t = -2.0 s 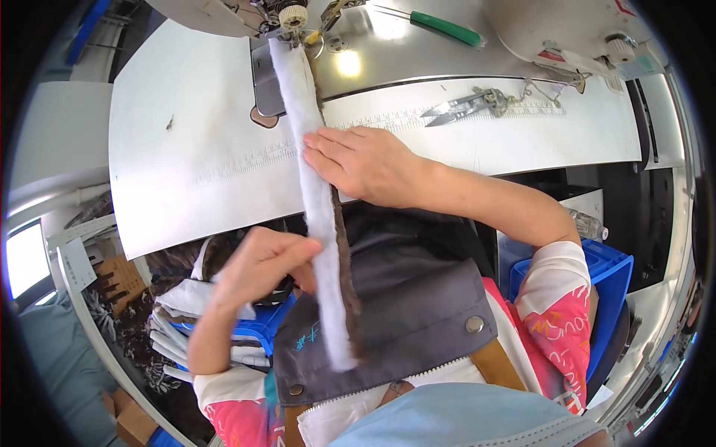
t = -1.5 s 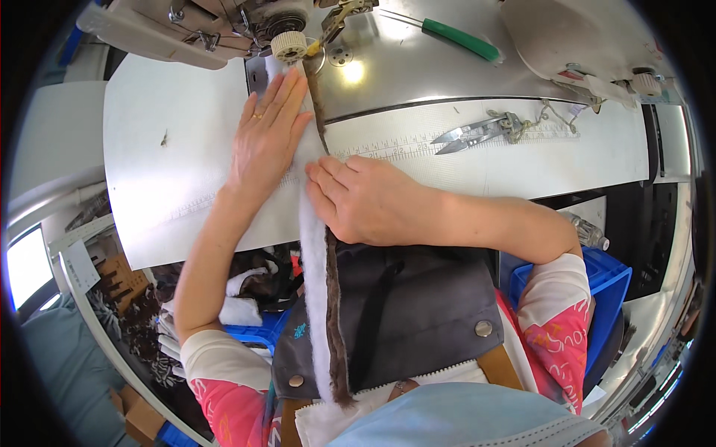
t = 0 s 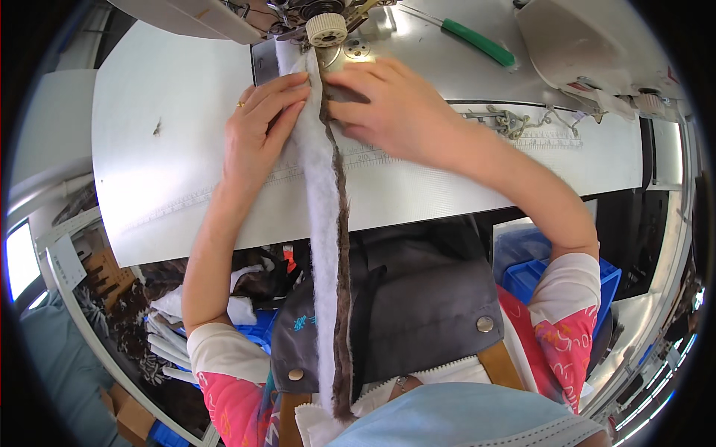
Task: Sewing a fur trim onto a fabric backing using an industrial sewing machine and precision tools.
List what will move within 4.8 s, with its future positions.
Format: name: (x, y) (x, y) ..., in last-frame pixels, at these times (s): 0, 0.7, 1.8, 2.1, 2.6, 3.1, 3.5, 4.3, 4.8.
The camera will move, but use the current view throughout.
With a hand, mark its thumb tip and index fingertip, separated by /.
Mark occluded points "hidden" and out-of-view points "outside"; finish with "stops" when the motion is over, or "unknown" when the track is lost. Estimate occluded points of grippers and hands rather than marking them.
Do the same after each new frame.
white padded strip with brown fur trim: (327, 207) (335, 207) (326, 192) (328, 191) (325, 180) (321, 161) (323, 150) (319, 120) (312, 111)
left hand: (296, 103)/(302, 87) (322, 111)/(331, 78) (309, 113)/(303, 84) (310, 98)/(303, 71) (309, 111)/(304, 90) (307, 102)/(301, 85) (309, 92)/(302, 74) (305, 73)/(294, 59) (302, 80)/(293, 67)
right hand: (347, 136)/(338, 119) (354, 176)/(349, 166) (348, 169)/(334, 155) (347, 155)/(339, 142) (352, 154)/(342, 138) (350, 146)/(337, 131) (348, 135)/(344, 127) (349, 111)/(343, 103) (346, 148)/(327, 135)

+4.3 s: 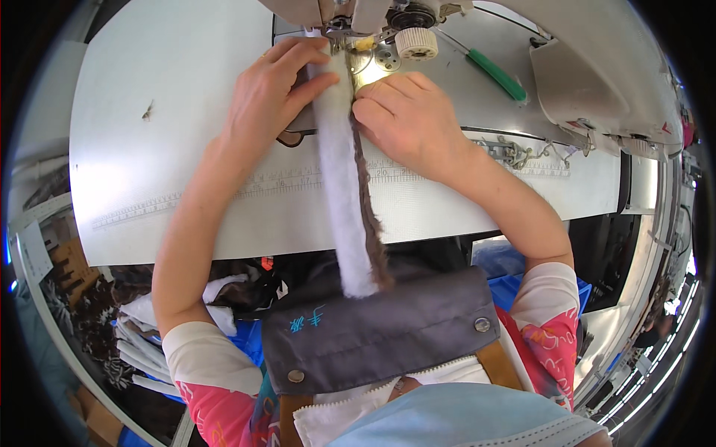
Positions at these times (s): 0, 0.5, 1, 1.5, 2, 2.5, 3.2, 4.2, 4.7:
white padded strip with brown fur trim: (337, 129) (331, 118) (320, 99) (137, 181) (133, 278) (153, 238) (159, 236) (266, 249) (294, 204)
left hand: (329, 77)/(319, 60) (324, 83)/(315, 68) (302, 36)/(294, 29) (66, 176)/(66, 160) (84, 237)/(94, 236) (112, 221)/(127, 199) (107, 206)/(125, 194) (211, 227)/(295, 251) (306, 238)/(304, 220)
right hand: (369, 124)/(366, 115) (361, 162)/(346, 146) (359, 143)/(339, 130) (311, 271)/(290, 231) (316, 307)/(338, 303) (332, 275)/(339, 276) (347, 288)/(366, 287) (320, 229)/(295, 195) (260, 167)/(273, 165)

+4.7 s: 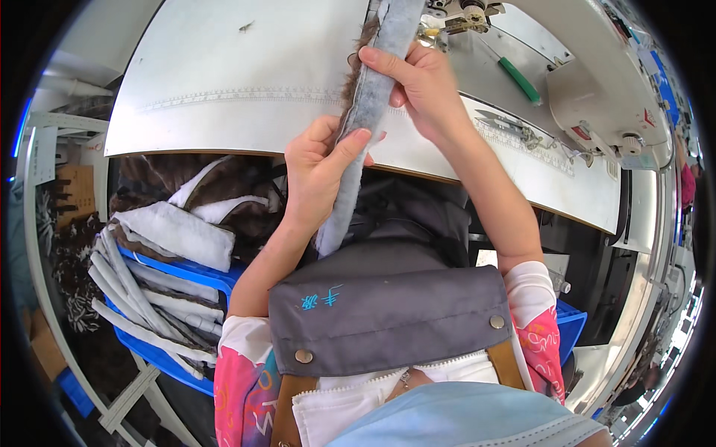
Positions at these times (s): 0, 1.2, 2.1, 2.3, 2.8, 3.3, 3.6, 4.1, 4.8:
white padded strip with brown fur trim: (367, 101) (359, 131) (367, 136) (368, 137) (372, 139) (372, 137) stops
metal thread snips: (512, 131) (394, 125) (390, 131) (393, 130) (398, 135) (396, 131) (408, 131) (394, 135) (405, 131)
left hand: (365, 134)/(363, 126) (362, 153)/(354, 121) (363, 153)/(360, 130) (365, 154)/(362, 129) (369, 157)/(368, 133) (367, 152)/(368, 134) (368, 152)/(369, 128) (375, 147)/(373, 129) (371, 145)/(369, 127)
right hand: (361, 56)/(362, 68) (393, 137)/(390, 109) (399, 145)/(393, 124) (402, 142)/(397, 121) (410, 148)/(403, 127) (403, 145)/(400, 124) (410, 143)/(407, 119) (404, 150)/(401, 127) (406, 144)/(406, 123)

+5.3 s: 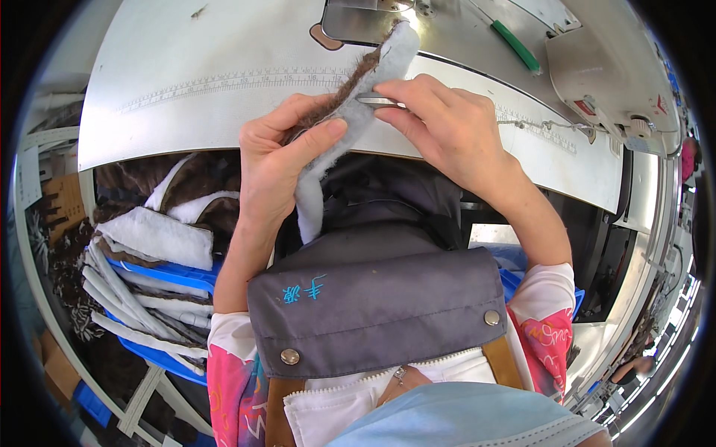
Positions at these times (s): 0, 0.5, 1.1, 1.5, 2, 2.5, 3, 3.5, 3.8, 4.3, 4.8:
white padded strip with brown fur trim: (347, 114) (350, 115) (364, 123) (350, 119) (350, 128) (346, 129) (351, 128) (328, 108) (291, 63) (208, 62) (246, 70)
metal thread snips: (388, 103) (382, 103) (418, 128) (397, 128) (390, 135) (373, 139) (401, 152) (412, 125) (442, 108) (469, 115) (469, 115)
left hand: (340, 128)/(340, 102) (346, 132)/(346, 103) (353, 124)/(369, 119) (341, 115)/(359, 110) (340, 112)/(360, 110) (337, 118)/(357, 111) (339, 118)/(361, 110) (312, 98)/(337, 97) (249, 49)/(295, 44) (122, 47)/(141, 25) (197, 24)/(211, 17)
right hand: (387, 114)/(387, 91) (381, 115)/(390, 95) (397, 132)/(391, 101) (395, 137)/(382, 101) (396, 144)/(383, 110) (392, 145)/(373, 114) (388, 146)/(363, 108) (407, 136)/(389, 104) (403, 97)/(389, 74) (347, 211)/(333, 201) (404, 223)/(403, 224)

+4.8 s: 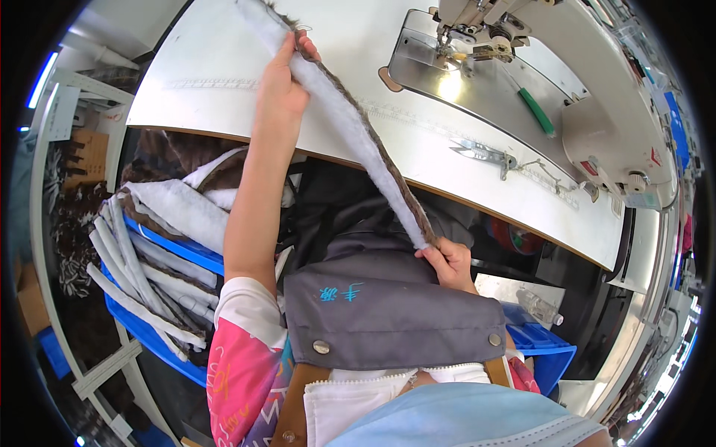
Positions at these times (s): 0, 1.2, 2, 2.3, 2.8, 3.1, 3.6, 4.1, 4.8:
white padded strip with brown fur trim: (324, 87) (383, 107) (377, 122) (383, 120) (387, 128) (387, 128) (378, 143) (384, 188) (412, 181)
left hand: (289, 34)/(301, 33) (360, 86)/(401, 132) (359, 115)/(375, 156) (382, 127)/(378, 143) (371, 133)/(389, 125) (365, 136)/(379, 130) (359, 146)/(369, 137) (372, 207)/(372, 198) (384, 215)/(389, 196)
right hand: (423, 249)/(422, 251) (457, 199)/(453, 193) (386, 122)/(388, 131) (395, 112)/(407, 128) (396, 135)/(403, 148) (398, 131)/(401, 146) (393, 169)/(388, 157) (401, 210)/(390, 194) (415, 211)/(420, 198)

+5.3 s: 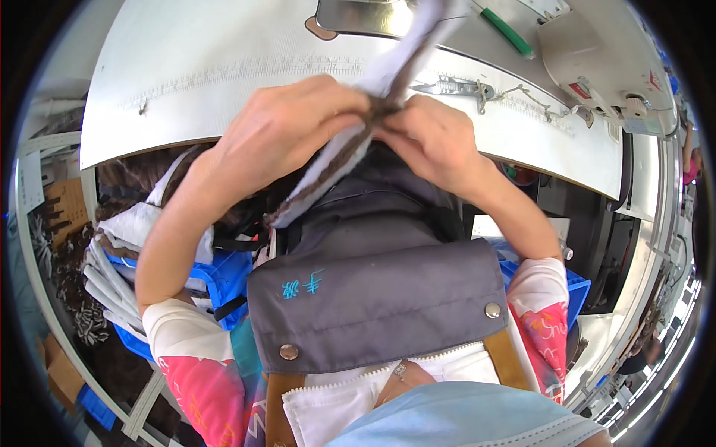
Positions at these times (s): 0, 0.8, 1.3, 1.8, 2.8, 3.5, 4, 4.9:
white padded strip with brown fur trim: (376, 112) (366, 81) (366, 111) (375, 109) (379, 112) (377, 109) (379, 113) (382, 120)
metal thread snips: (456, 88) (456, 88) (456, 88) (456, 88) (442, 96) (409, 156) (406, 161) (417, 118)
left hand: (349, 136)/(352, 109) (374, 107)/(348, 80) (354, 112)/(349, 101) (357, 112)/(358, 101) (363, 114)/(362, 107) (364, 119)/(366, 110) (365, 122)/(365, 114) (366, 123)/(364, 117)
right hand: (382, 133)/(396, 127) (388, 115)/(386, 101) (386, 109)/(380, 105) (388, 108)/(384, 114) (462, 93)/(463, 71) (411, 120)/(370, 147) (408, 123)/(372, 148) (400, 121)/(399, 120)

